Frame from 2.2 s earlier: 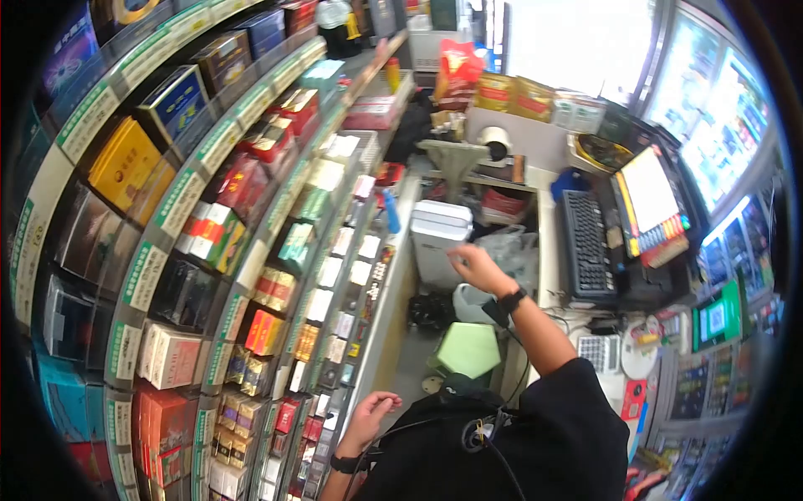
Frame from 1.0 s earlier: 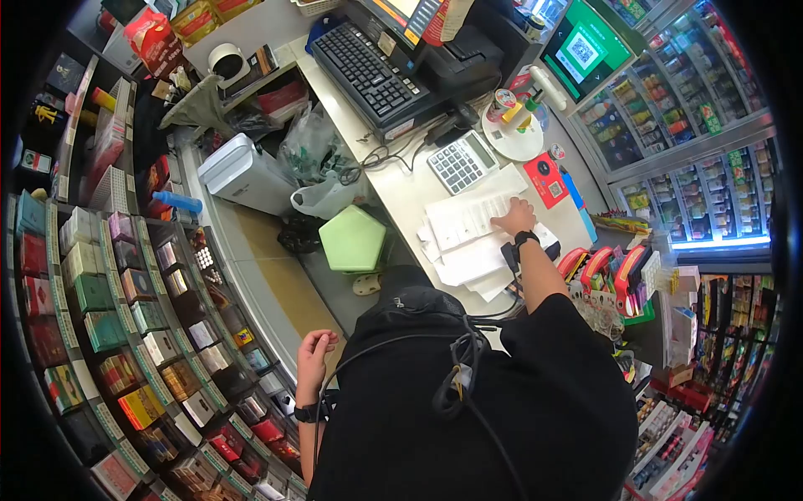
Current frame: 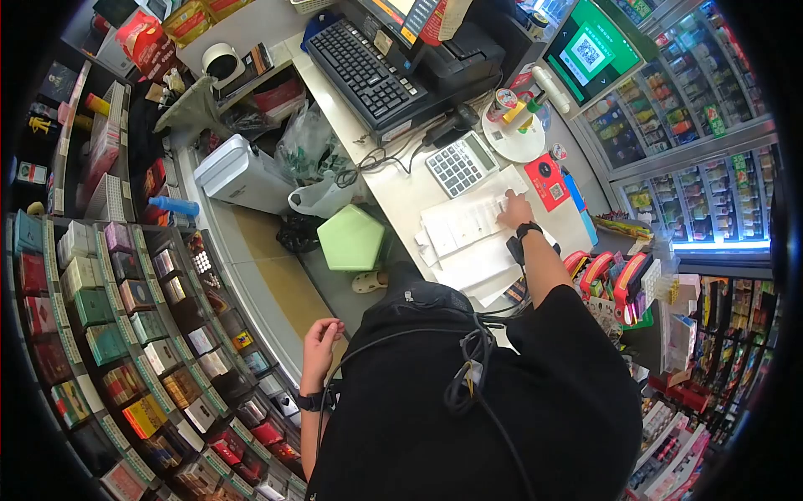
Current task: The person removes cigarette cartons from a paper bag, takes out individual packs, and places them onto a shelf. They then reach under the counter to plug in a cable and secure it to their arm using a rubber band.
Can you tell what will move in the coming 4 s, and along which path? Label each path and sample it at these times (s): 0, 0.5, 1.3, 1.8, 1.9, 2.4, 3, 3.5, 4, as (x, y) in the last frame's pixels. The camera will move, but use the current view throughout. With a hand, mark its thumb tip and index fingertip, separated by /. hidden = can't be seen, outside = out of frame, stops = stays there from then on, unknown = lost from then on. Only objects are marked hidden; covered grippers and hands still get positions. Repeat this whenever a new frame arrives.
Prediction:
stack of white cigarette packs: (494, 212) (486, 213) (480, 216) (409, 227) (351, 277) (279, 366) (219, 385) (271, 370) (272, 373)
left hand: (333, 324)/(339, 321) (333, 321)/(339, 320) (335, 323)/(339, 320) (347, 337)/(312, 298) (350, 348)/(277, 306) (301, 393)/(233, 367) (237, 379)/(201, 391) (277, 369)/(269, 335) (288, 375)/(276, 344)
right hand: (501, 215)/(509, 194) (489, 222)/(492, 196) (480, 227)/(487, 197) (404, 240)/(392, 196) (344, 293)/(317, 244) (272, 381)/(253, 349) (222, 388)/(187, 366) (269, 373)/(224, 377) (263, 378)/(224, 392)

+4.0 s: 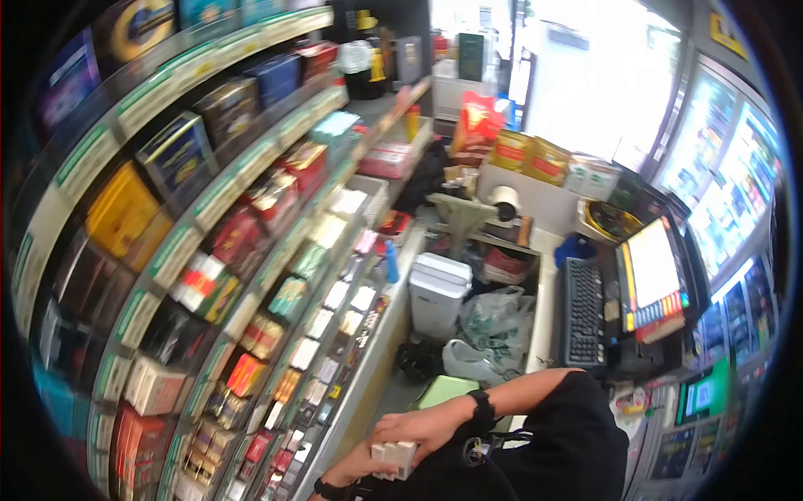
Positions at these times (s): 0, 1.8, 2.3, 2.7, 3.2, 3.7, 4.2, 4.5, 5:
stack of white cigarette packs: (394, 458) (349, 191) (345, 207) stops
left hand: (398, 467)/(401, 440) (330, 445)/(347, 442) (330, 447)/(346, 443) (323, 454)/(339, 451) (340, 464)/(350, 466) (370, 482)/(378, 485) (368, 486)/(376, 488) (372, 481)/(380, 484) (365, 478)/(372, 481)
right hand: (415, 466)/(369, 448) (369, 212)/(348, 195) (359, 215)/(335, 198) (376, 237)/(360, 200) (514, 433)/(515, 427) (534, 469)/(556, 452) (544, 463)/(572, 452) (526, 459)/(553, 438) (526, 466)/(558, 448)

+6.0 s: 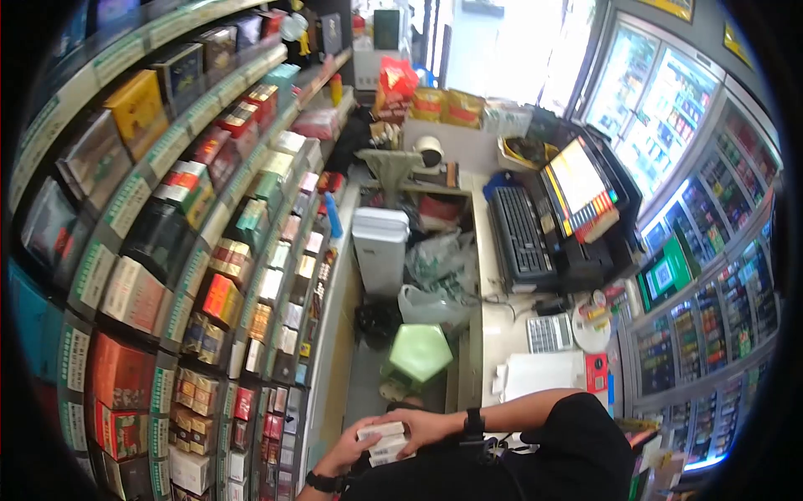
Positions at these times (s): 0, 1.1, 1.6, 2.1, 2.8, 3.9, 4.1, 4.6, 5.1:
pair of white cigarette packs: (379, 433) (375, 382) (331, 188) (293, 142) hidden hidden hidden hidden hidden
pair of white cigarette packs: (384, 445) (362, 384) (348, 388) (348, 394) (322, 308) hidden hidden hidden hidden
small bunch of white cigarette packs: (388, 453) (345, 387) (330, 393) (331, 403) (300, 338) (337, 353) (351, 349) (328, 161) (300, 145)
left hand: (382, 435)/(381, 419) (363, 393)/(356, 368) (344, 398)/(330, 374) (346, 408)/(328, 383) (316, 332)/(308, 314) (349, 351)/(340, 332) (362, 352)/(356, 330) (326, 363)/(336, 356) (327, 374)/(338, 370)
right hand: (400, 455)/(373, 424) (386, 372)/(341, 363) (345, 186)/(333, 181) (305, 140)/(290, 129) (337, 308)/(303, 287) (311, 187)/(298, 159) (355, 329)/(312, 325) (340, 164)/(325, 149) (315, 143)/(297, 126)

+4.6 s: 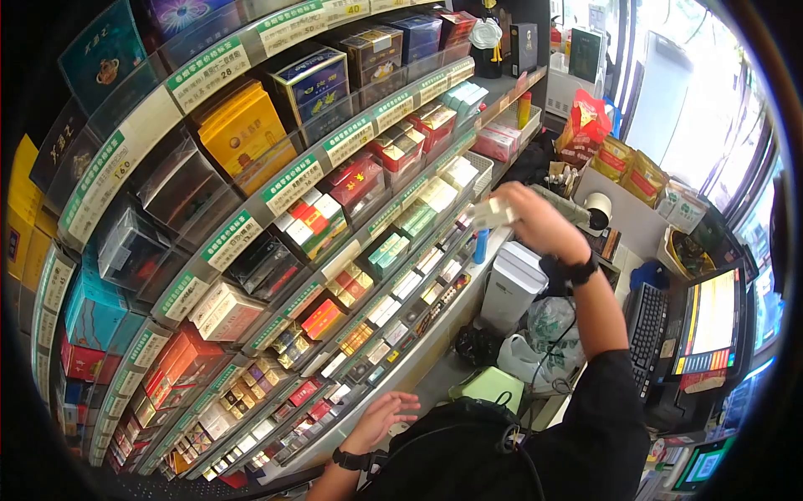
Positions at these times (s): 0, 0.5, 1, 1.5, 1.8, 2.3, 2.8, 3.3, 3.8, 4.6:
small bunch of white cigarette packs: (493, 213) (469, 180) (461, 174) (457, 172) (457, 172) (457, 172) hidden hidden hidden hidden
left hand: (396, 399)/(409, 396) (391, 404)/(403, 405) (389, 406)/(401, 407) (387, 405)/(397, 406) (393, 406)/(400, 408) (401, 433)/(403, 434) (432, 468)/(430, 468) (543, 499)/(563, 479) outside outside
right hand: (504, 228)/(494, 206) (486, 189)/(471, 164) (479, 186)/(469, 169) (479, 206)/(472, 171) (535, 328)/(535, 316) outside outside outside outside outside

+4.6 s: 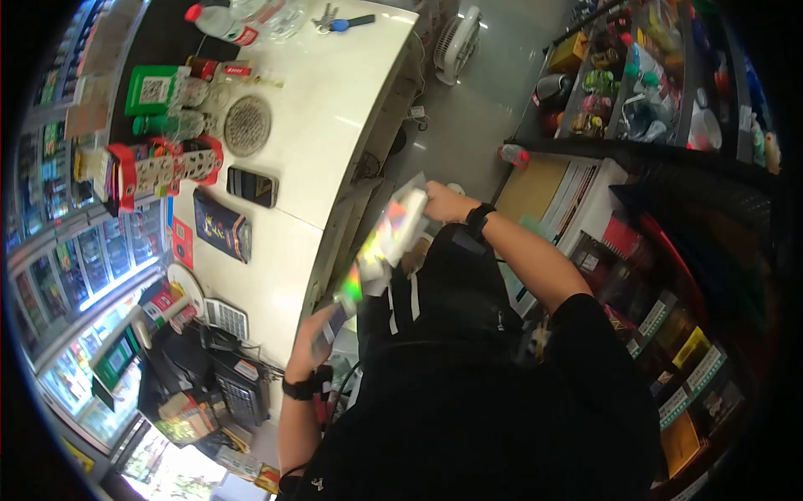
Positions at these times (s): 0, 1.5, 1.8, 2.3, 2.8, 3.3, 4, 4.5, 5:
flattened white cigarette carton: (376, 254) (426, 129) (429, 117) (408, 128) (419, 143) (421, 156) (375, 140) (359, 137) (364, 131)
left hand: (340, 326)/(339, 308) (366, 210)/(370, 209) (364, 200)/(360, 199) (361, 162)/(350, 158) (354, 165)/(347, 161) (351, 166)/(342, 165) (347, 173)/(339, 173) stops
right hand: (413, 210)/(409, 209) (442, 152)/(442, 146) (442, 147)/(442, 146) (437, 150)/(436, 145) (444, 161)/(442, 156) (451, 160)/(447, 162) (393, 147)/(391, 145) (358, 161)/(357, 157) (361, 159)/(359, 158)

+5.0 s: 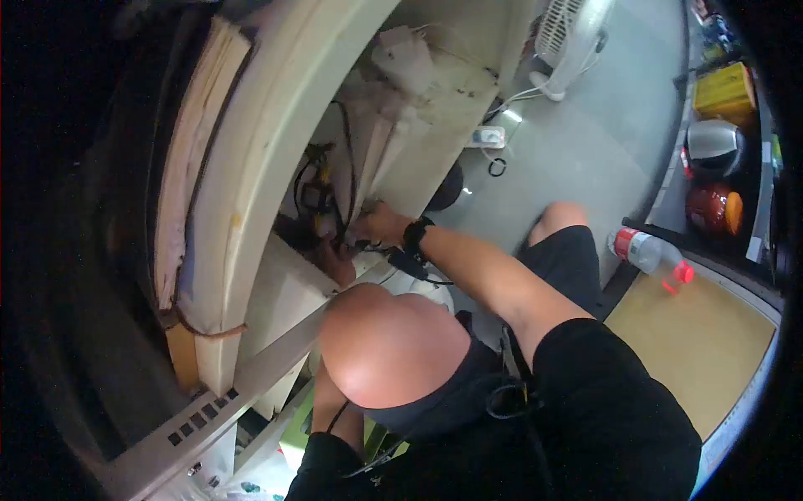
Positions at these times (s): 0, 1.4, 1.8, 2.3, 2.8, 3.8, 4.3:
white charging cable: (517, 98) (550, 96) (551, 145) (654, 94) (771, 281) hidden hidden
left hand: (342, 242)/(327, 234) (382, 317)/(385, 302) (380, 333)/(386, 319) (431, 345)/(406, 306) (514, 235)/(512, 220) (622, 117)/(620, 136) (536, 39)/(529, 35)
right hand: (362, 218)/(359, 214) (493, 143)/(496, 121) (501, 143)/(505, 117) (534, 132)/(511, 156) (716, 118)/(699, 105) (588, 141)/(571, 133) unknown

